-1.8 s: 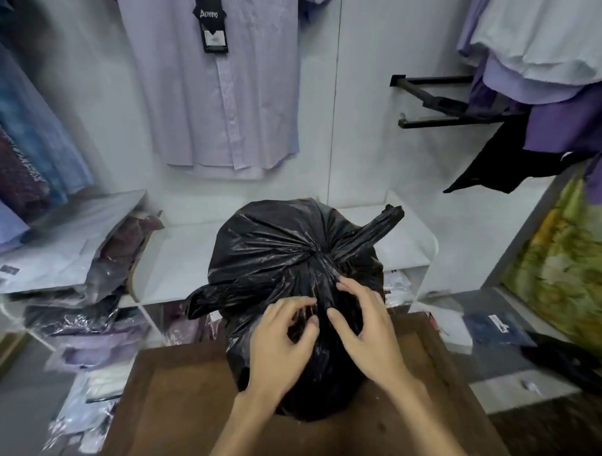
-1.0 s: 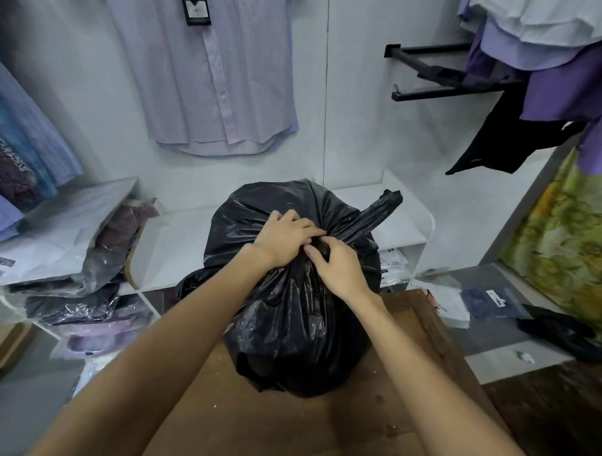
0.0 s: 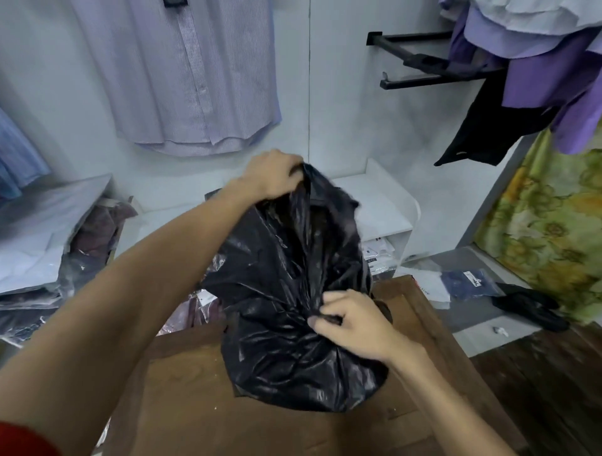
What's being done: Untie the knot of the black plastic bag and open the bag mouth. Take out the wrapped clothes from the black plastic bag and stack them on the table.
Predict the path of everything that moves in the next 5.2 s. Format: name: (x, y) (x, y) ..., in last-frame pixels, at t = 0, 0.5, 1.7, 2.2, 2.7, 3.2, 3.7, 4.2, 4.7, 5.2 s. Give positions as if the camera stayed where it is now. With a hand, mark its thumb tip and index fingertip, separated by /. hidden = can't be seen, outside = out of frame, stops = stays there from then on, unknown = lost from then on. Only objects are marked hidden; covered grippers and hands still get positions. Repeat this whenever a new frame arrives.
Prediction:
black plastic bag: (293, 291) (291, 291) (322, 284) (319, 284) (312, 298) (315, 317) (333, 329) (333, 319) (325, 317) (320, 340)
wrapped blue polo shirt: hidden hidden hidden hidden hidden hidden hidden (351, 344) (351, 332) (342, 320)
left hand: (301, 173)/(296, 173) (287, 191)/(274, 184) (217, 194)/(231, 196) (253, 203)/(269, 198) (296, 295)/(308, 291) (281, 312)/(286, 320) (315, 373)/(342, 347) (312, 445)/(345, 424) (352, 315)/(337, 299) (327, 269)/(319, 279)
right hand: (309, 314)/(344, 324) (345, 244)/(339, 255) (342, 214)/(330, 188) (322, 195)/(321, 191) (364, 318)/(337, 290) (379, 286)/(359, 278) (370, 394)/(331, 332) (398, 406)/(393, 378) (393, 418)/(389, 391) (355, 309)/(339, 262)

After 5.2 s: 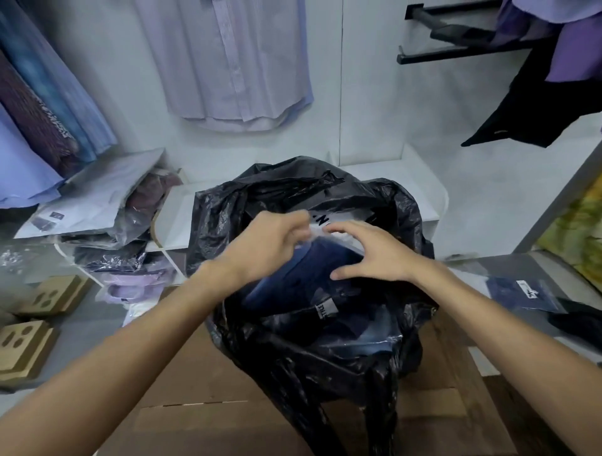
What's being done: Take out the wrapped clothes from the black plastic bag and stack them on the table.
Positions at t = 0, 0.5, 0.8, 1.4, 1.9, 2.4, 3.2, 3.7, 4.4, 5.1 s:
wrapped blue polo shirt: (303, 275) (312, 170) (249, 185) (63, 224) (122, 360) (145, 403) (168, 392) stops
wrapped white Aristino shirt: (313, 318) (313, 318) (313, 318) (313, 318) (313, 318) (313, 318) (330, 293) (283, 280) (276, 196) (164, 238)
left hand: (301, 231)/(291, 239) (212, 133)/(221, 144) (215, 191)/(217, 186) outside (112, 376)/(96, 362) (131, 348)/(107, 333) (347, 312)/(343, 304) (297, 227)/(307, 227) (255, 175)/(266, 177) (175, 222)/(183, 213)
right hand: (330, 274)/(325, 232) (341, 175)/(342, 158) (276, 190)/(291, 162) (97, 219)/(101, 185) (171, 341)/(165, 289) (147, 352)/(138, 330) (361, 276)/(357, 256) (312, 289)/(309, 261) (314, 183)/(369, 150) (241, 182)/(228, 188)

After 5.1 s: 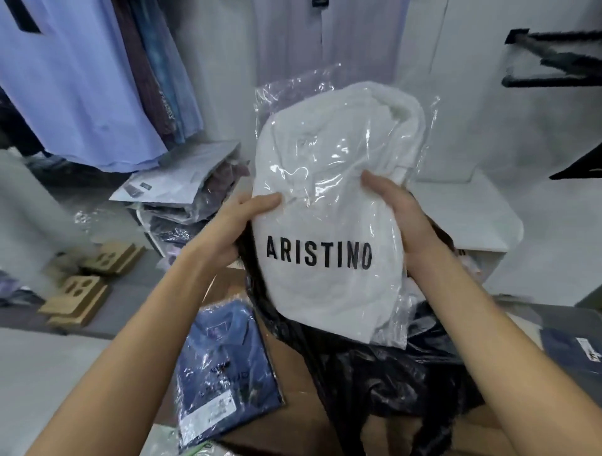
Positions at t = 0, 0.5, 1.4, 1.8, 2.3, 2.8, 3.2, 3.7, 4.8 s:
wrapped white Aristino shirt: (334, 212) (193, 210) (179, 372) (285, 336) stops
wrapped dark navy shirt with STYLE tag: (402, 341) (402, 341) (402, 341) (402, 341) (402, 341) (381, 299) (384, 217) (378, 198) (224, 263)
left hand: (287, 205)/(288, 199) (186, 202)/(184, 193) (184, 353)/(149, 348) (264, 239)/(261, 225) (475, 374)/(450, 347) (397, 247)/(397, 258) (405, 103)/(383, 81) (339, 177)/(355, 183) (181, 272)/(181, 261)
right hand: (354, 178)/(336, 182) (263, 212)/(272, 183) (220, 340)/(202, 310) (286, 270)/(279, 251) (463, 315)/(450, 306) (423, 303)/(419, 259) (427, 190)/(427, 181) (424, 184)/(427, 177) (239, 270)/(262, 220)

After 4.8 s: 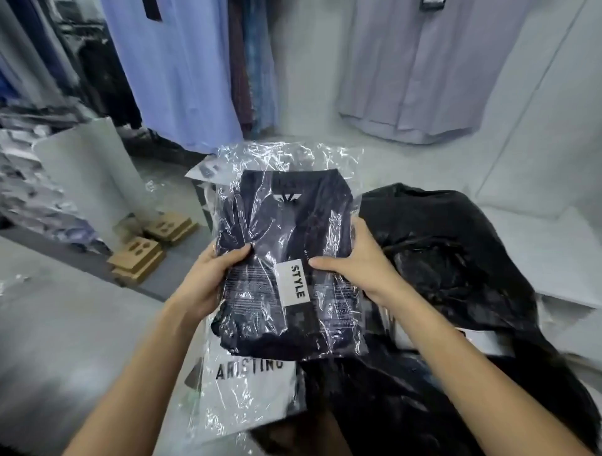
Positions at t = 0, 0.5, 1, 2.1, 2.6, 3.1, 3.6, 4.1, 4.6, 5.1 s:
wrapped dark navy shirt with STYLE tag: (290, 259) (246, 351) (262, 384) stops
wrapped light blue Aristino polo shirt: (468, 389) (468, 389) (468, 389) (483, 412) (548, 327) (521, 269) (386, 218) (242, 332) (252, 355) (270, 320)
left hand: (247, 258)/(248, 248) (226, 352)/(210, 335) (316, 267)/(314, 251) (520, 440)/(536, 421) (542, 270)/(527, 264) (473, 218)/(458, 200) (348, 206)/(348, 194) (221, 314)/(208, 298) (262, 291)/(241, 264) (468, 349)/(457, 321)
right hand: (303, 268)/(330, 222) (278, 336)/(278, 297) (329, 290)/(325, 274) (544, 432)/(542, 424) (532, 375)/(531, 328) (590, 243)/(579, 235) (408, 240)/(412, 212) (270, 325)/(284, 282) (280, 318)/(274, 295) (452, 347)/(448, 335)

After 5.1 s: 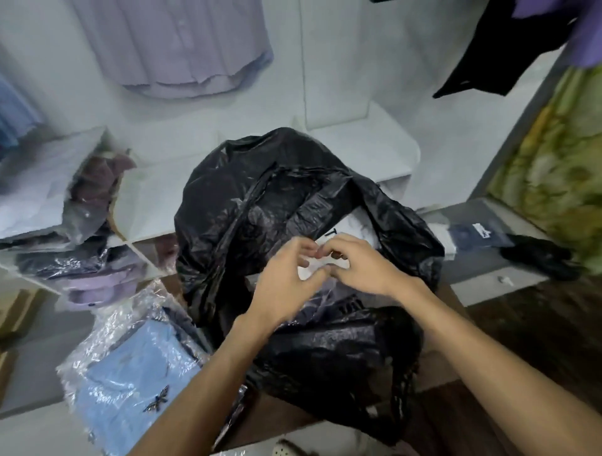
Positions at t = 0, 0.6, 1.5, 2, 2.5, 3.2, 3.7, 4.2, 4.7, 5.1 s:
wrapped slate blue shirt with white tag: (315, 306) (314, 288) (292, 177) (292, 171) (147, 255) (138, 395) (172, 378) stops
wrapped gray striped polo shirt: (357, 306) (357, 306) (357, 306) (357, 306) (357, 306) (357, 306) (357, 306) (357, 306) (357, 306) (347, 291)
left hand: (332, 266)/(317, 247) (294, 261)/(316, 268) (273, 165)/(279, 159) (242, 172)/(218, 155) (101, 257)/(92, 242) (118, 398)/(68, 399) (225, 261)/(216, 231) (380, 284)/(398, 287) (398, 325)/(399, 295) (405, 311)/(392, 304)
right hand: (327, 268)/(319, 260) (328, 297)/(312, 246) (309, 165)/(336, 132) (317, 145)/(302, 149) (190, 239)/(191, 202) (181, 352)/(158, 334) (240, 270)/(228, 249) (400, 303)/(392, 267) (424, 331)/(419, 288) (414, 322)/(408, 295)

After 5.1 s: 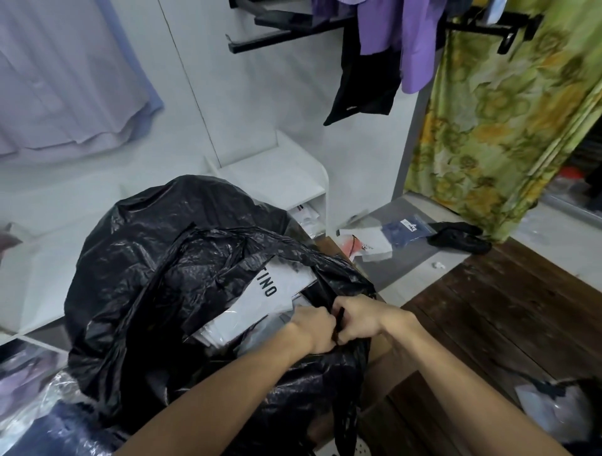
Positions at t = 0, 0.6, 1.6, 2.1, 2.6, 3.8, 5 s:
black plastic bag: (216, 315) (197, 350) stops
wrapped gray striped polo shirt: (273, 329) (232, 268) (138, 210) (150, 231) outside outside outside
wrapped periwinkle Aristino shirt: hidden (207, 386) (207, 386) (207, 386) hidden hidden (177, 320)
left hand: (334, 332)/(322, 327) (226, 215)/(228, 222) (133, 144)/(128, 153) (127, 220)/(132, 205) outside (236, 305)/(246, 290) (211, 271)/(218, 263)
right hand: (342, 343)/(334, 315) (250, 300)/(273, 214) (153, 270)/(179, 198) (191, 186)/(205, 180) (52, 364)/(68, 333) (255, 320)/(256, 307) (231, 269)/(229, 229)

